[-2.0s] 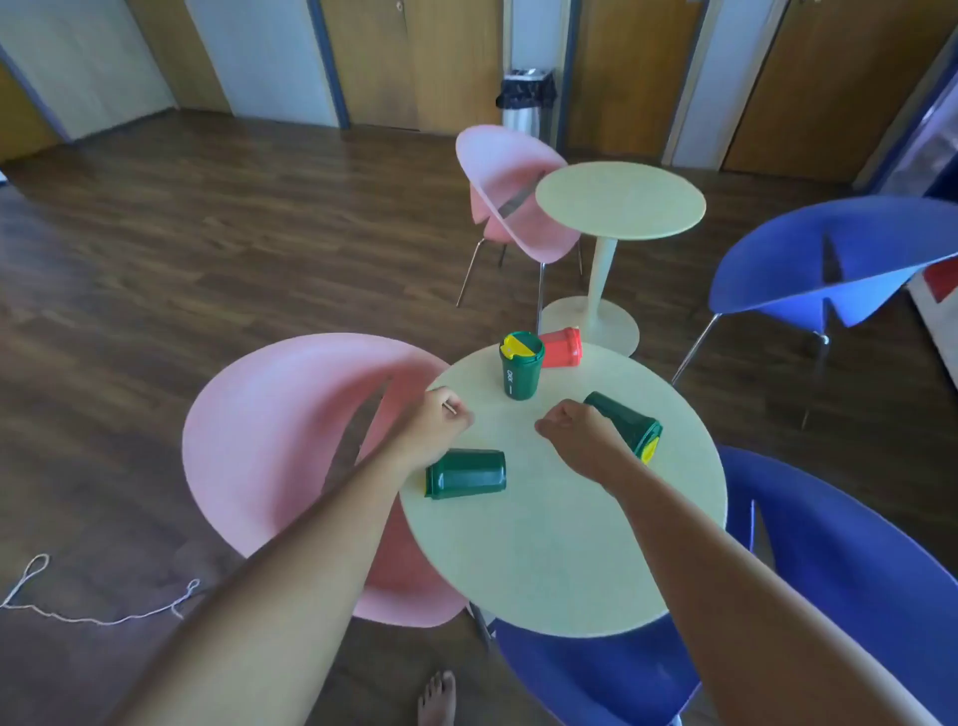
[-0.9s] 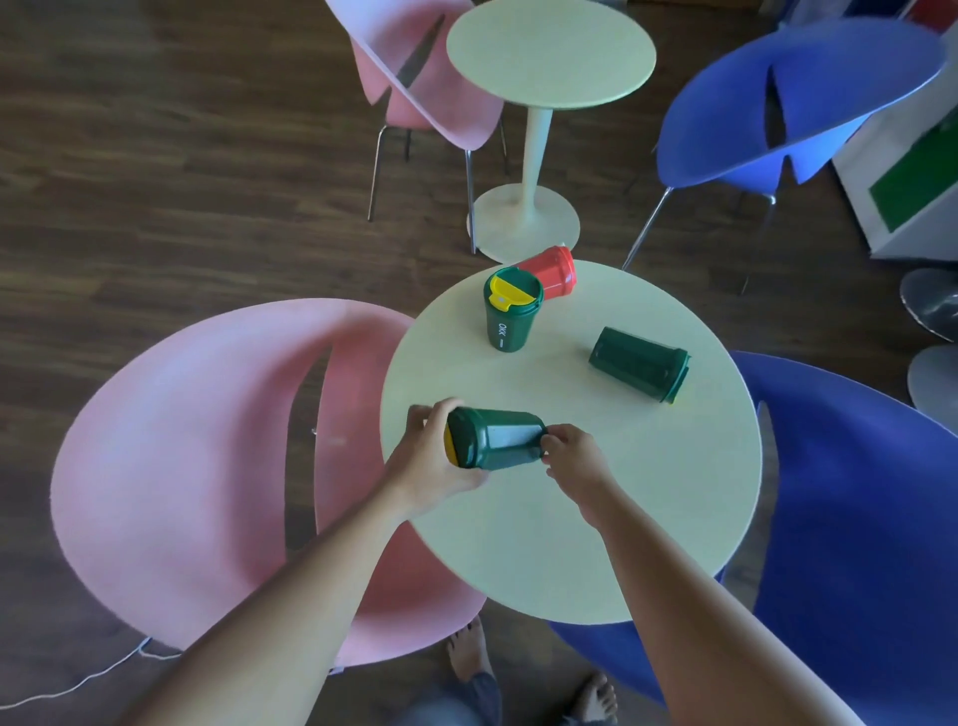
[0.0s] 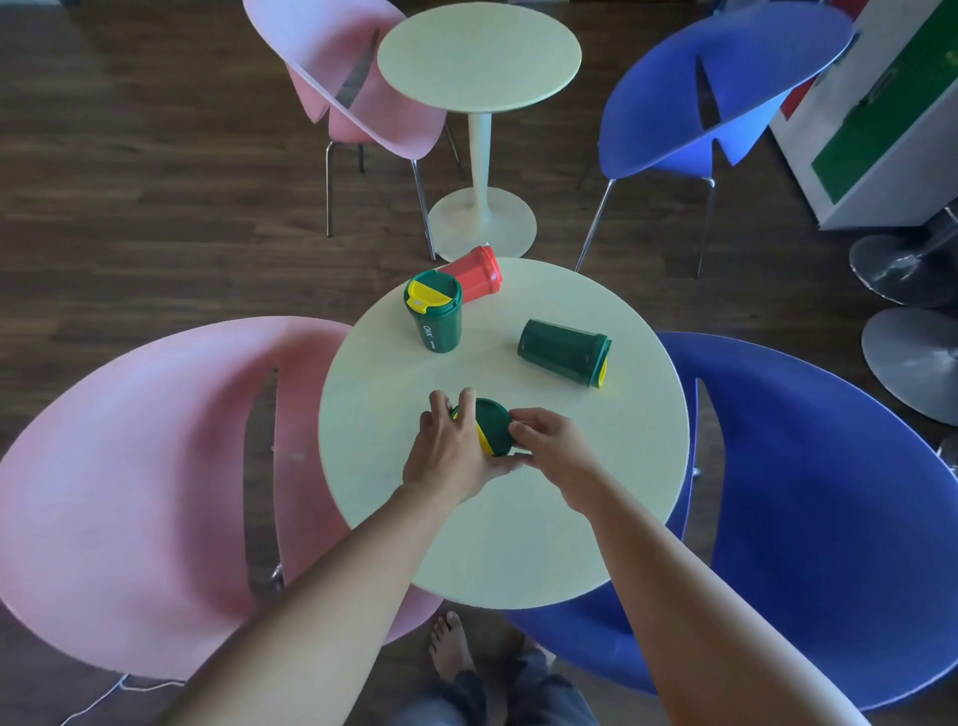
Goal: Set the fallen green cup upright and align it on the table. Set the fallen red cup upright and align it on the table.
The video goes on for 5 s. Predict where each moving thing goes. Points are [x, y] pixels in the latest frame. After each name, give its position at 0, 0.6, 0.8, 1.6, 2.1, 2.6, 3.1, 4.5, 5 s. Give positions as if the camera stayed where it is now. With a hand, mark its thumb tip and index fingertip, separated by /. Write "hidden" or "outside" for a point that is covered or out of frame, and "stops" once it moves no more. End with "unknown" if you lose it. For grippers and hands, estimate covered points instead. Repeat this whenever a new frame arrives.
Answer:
green cup with yellow flap: [491, 428] [501, 447] [501, 447] [501, 447] [482, 433] stops
green cup with yellow flap: [566, 352] [566, 352] [572, 356] [610, 381] [562, 433] stops
red cup with white flap: [472, 275] [472, 275] [472, 275] [472, 275] [472, 275] [472, 275] [472, 275] [483, 280] [505, 249]
left hand: [524, 465]/[468, 399] [584, 367]/[592, 328] [574, 380]/[597, 328] [608, 417]/[610, 345] [493, 430]/[464, 392] [488, 430]/[474, 393] [472, 399]/[450, 368] [489, 291]/[492, 254] [499, 276]/[497, 234]
right hand: [514, 429]/[506, 420] [634, 377]/[631, 371] [626, 383]/[624, 378] [634, 367]/[626, 366] [578, 421]/[576, 416] [566, 426]/[566, 423] [569, 405]/[573, 407] [506, 285]/[494, 287] [536, 261]/[523, 268]

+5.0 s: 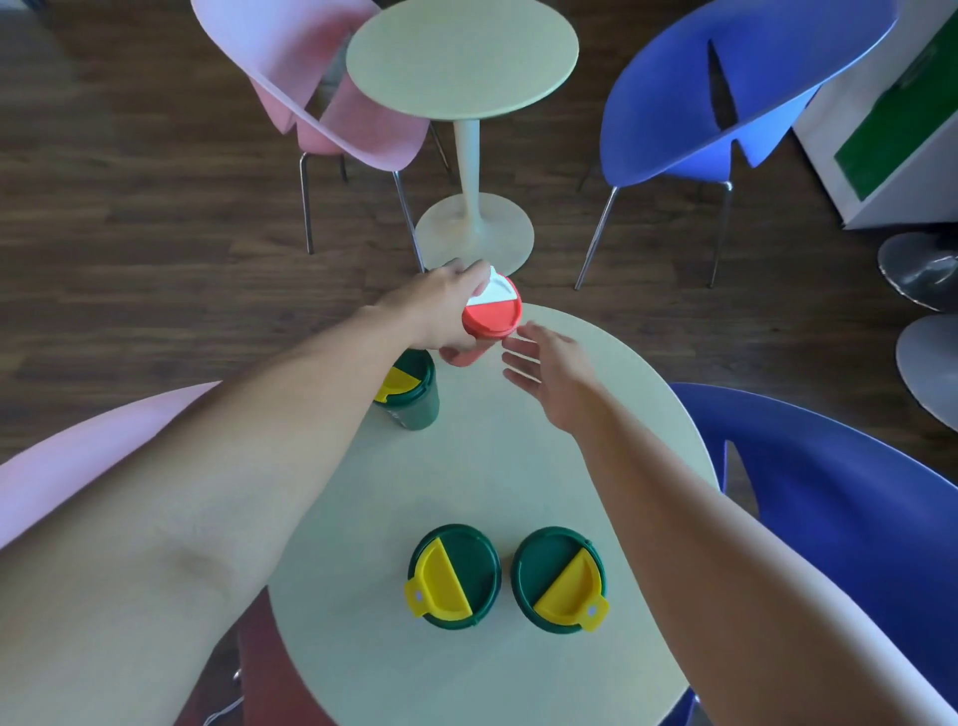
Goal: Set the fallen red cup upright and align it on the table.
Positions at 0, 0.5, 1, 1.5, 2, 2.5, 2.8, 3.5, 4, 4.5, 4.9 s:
red cup with white flap: [485, 314] [545, 424] [539, 468] [536, 470] [541, 469] [546, 468] [549, 468] stops
green cup with yellow flap: [409, 388] [409, 388] [409, 388] [410, 389] [410, 386] [428, 402] [456, 461] [475, 476] stops
left hand: [479, 349]/[474, 297] [514, 457]/[524, 396] [498, 466]/[528, 423] [427, 436]/[420, 355] [433, 405]/[386, 350] [430, 447]/[420, 358] [419, 500]/[471, 420] [423, 501]/[498, 443] [421, 494]/[504, 440] [417, 500]/[496, 443] [455, 499]/[458, 425]
right hand: [525, 328]/[510, 334] [573, 404]/[573, 402] [572, 467]/[572, 457] [550, 451]/[555, 434] [567, 452]/[578, 452] [575, 459]/[582, 448] [576, 466]/[581, 449] [582, 471]/[584, 449] [581, 473]/[585, 445] [582, 495]/[602, 462] [580, 539]/[599, 518]

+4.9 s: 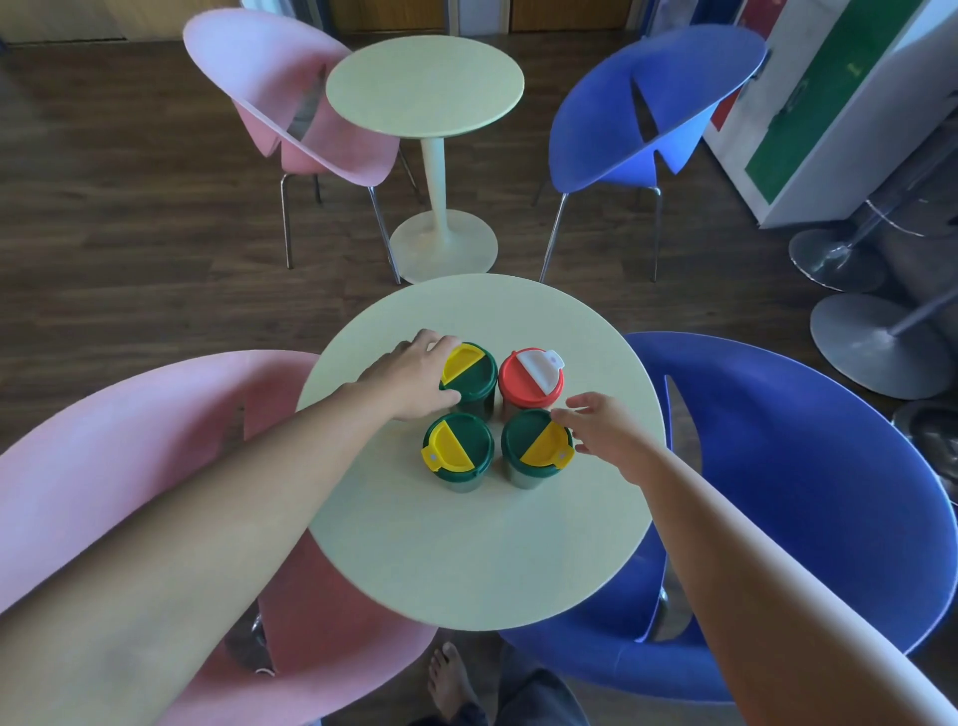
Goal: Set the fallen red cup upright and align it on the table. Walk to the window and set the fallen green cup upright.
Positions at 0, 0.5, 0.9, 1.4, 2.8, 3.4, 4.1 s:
green cup with yellow flap: [534, 448] [535, 449] [532, 449] [531, 450] [589, 497] hidden hidden
left hand: [456, 392]/[454, 342] [491, 467]/[430, 416] [493, 454]/[435, 419] [496, 446]/[435, 421] [824, 442]/[819, 417] outside unknown
right hand: [551, 412]/[565, 407] [551, 428]/[553, 427] [550, 427]/[557, 429] [549, 428]/[555, 429] [895, 466]/[878, 458] outside unknown

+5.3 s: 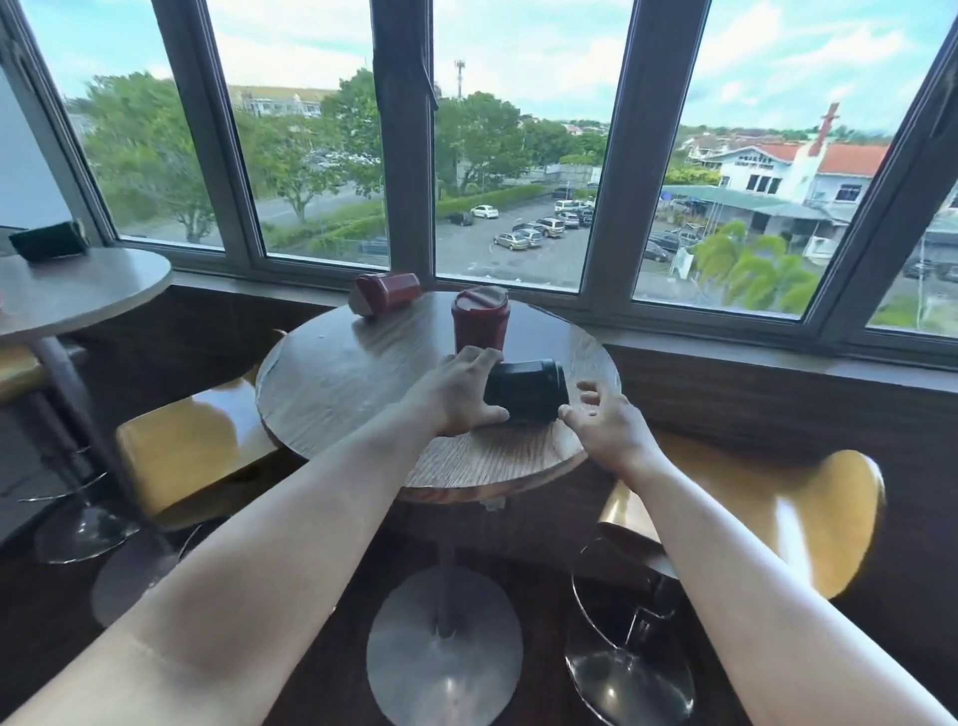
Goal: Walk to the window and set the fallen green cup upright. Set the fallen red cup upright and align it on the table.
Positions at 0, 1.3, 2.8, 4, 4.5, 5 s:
dark green cup with yellow flap: [522, 391] [401, 339] [387, 343] stops
red cup with white flap: [385, 293] [385, 293] [378, 286] [401, 286] [418, 300] [423, 306]
left hand: [507, 415]/[498, 360] [391, 358]/[403, 325] [350, 268]/[358, 272] [391, 292]/[383, 250] unknown
right hand: [564, 406]/[575, 385] [424, 331]/[425, 310] [397, 256]/[396, 259] [389, 245]/[397, 253] [415, 264]/[427, 276] [441, 281]/[444, 290]

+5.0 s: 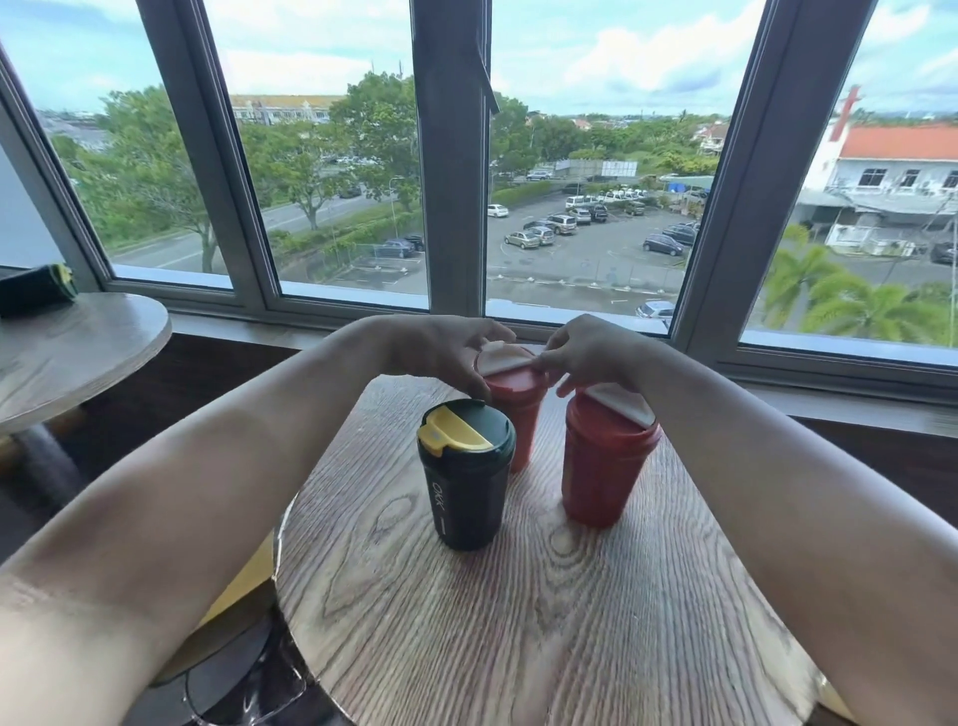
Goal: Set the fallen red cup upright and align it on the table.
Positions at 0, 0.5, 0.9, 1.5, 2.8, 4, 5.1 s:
dark green cup with yellow flap: [465, 475] [465, 475] [465, 475] [468, 477] [479, 478] [481, 490] [479, 491]
red cup with white flap: [605, 455] [605, 455] [605, 455] [598, 480] [571, 487] [574, 486] [578, 493]
left hand: [492, 389]/[506, 355] [499, 362]/[493, 374] [497, 355]/[489, 361] [484, 444]/[470, 360] [489, 482]/[473, 378] [505, 497]/[477, 384] [455, 400]/[455, 380]
right hand: [536, 366]/[541, 379] [536, 368]/[534, 380] [572, 368]/[571, 372] [612, 424]/[619, 433] [582, 490]/[587, 411] [590, 485]/[601, 413] [565, 332]/[559, 339]

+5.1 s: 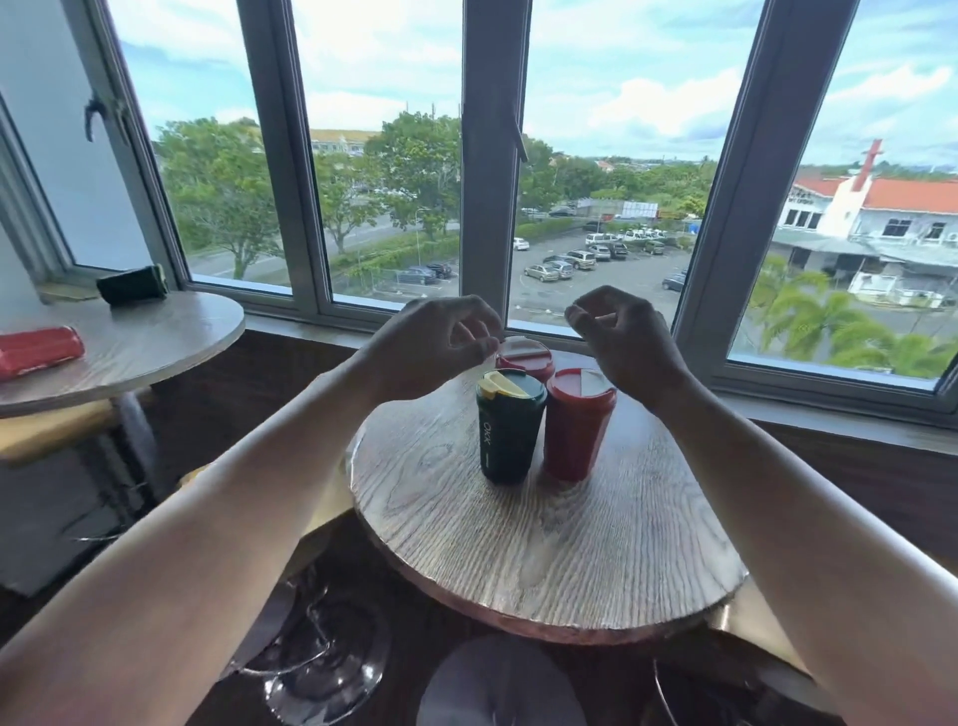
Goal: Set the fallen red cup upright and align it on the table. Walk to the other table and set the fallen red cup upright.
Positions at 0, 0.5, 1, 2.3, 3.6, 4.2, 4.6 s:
red cup with white flap: [36, 350] [36, 350] [36, 350] [13, 346] [96, 317] stops
left hand: [496, 342]/[496, 333] [250, 388]/[253, 375] outside outside [91, 292]/[73, 285] [73, 249]/[72, 249] [89, 247]/[85, 241]
right hand: [566, 307]/[562, 314] [306, 340]/[309, 358] outside [43, 325]/[57, 320] [91, 332]/[115, 318] [132, 293]/[127, 289] [139, 262]/[135, 262]

